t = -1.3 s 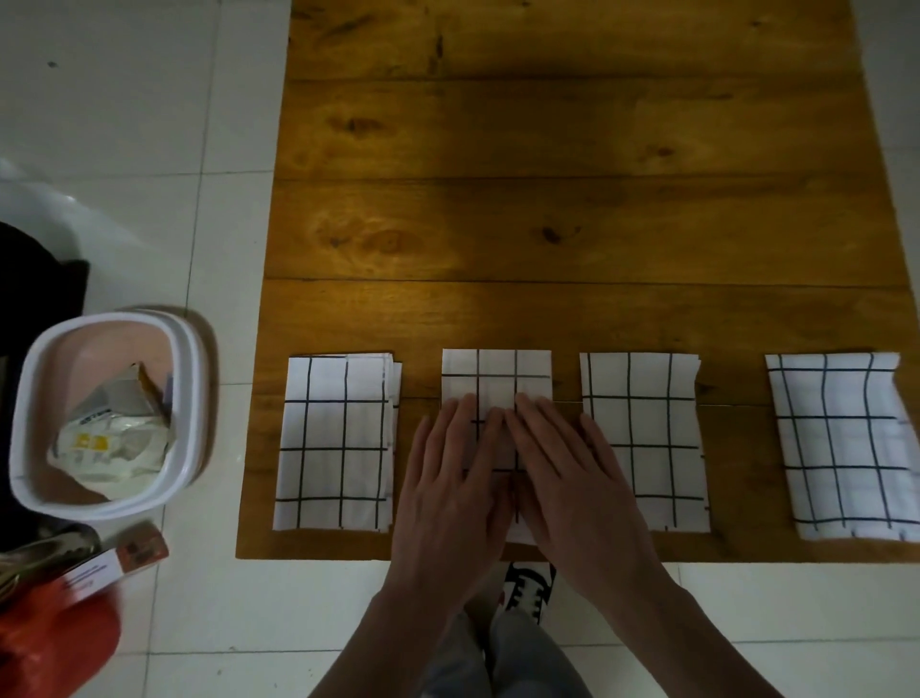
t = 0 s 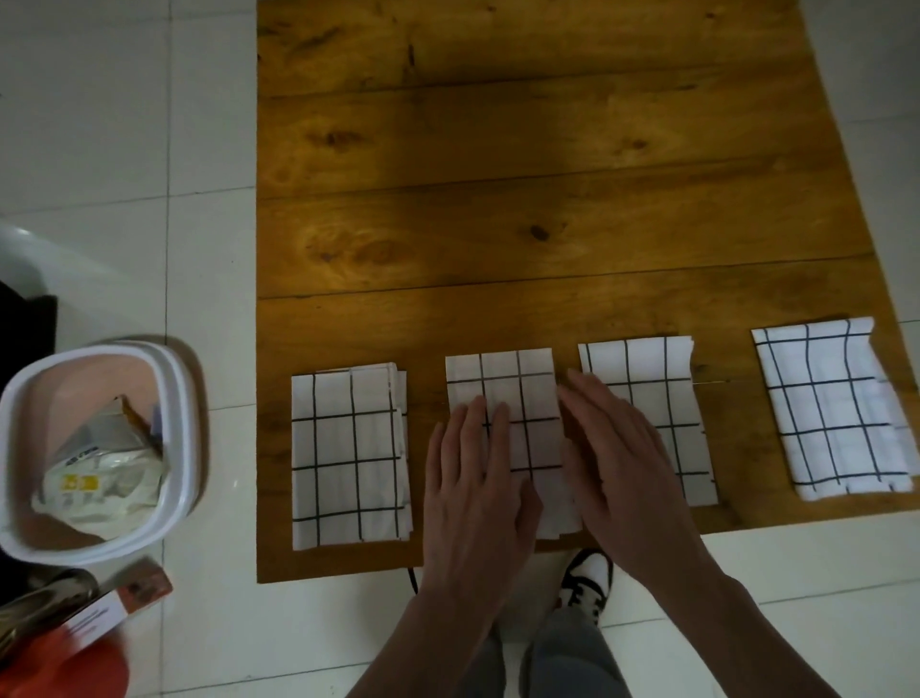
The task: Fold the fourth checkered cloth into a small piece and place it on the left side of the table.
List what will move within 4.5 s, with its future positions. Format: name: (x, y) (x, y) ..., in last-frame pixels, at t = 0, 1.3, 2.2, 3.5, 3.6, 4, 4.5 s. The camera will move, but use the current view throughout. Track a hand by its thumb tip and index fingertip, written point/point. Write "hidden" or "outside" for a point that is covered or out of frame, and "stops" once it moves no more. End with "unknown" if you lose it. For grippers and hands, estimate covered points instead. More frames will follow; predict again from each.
folded white checkered cloth: (647, 422) (666, 429) stops
folded white checkered cloth: (831, 407) (831, 407) (831, 407) (824, 409) (817, 410) (808, 407) (806, 416)
left hand: (523, 478)/(493, 410) (654, 451)/(632, 404) (646, 456)/(633, 405) (823, 441)/(807, 390) (833, 443)/(806, 390) (824, 442)/(798, 389) (816, 449)/(795, 397)
right hand: (567, 445)/(564, 390) (685, 448)/(676, 381) (679, 443)/(673, 377) (878, 424)/(861, 361) (873, 417)/(854, 359) (864, 416)/(839, 361) (862, 426)/(841, 370)

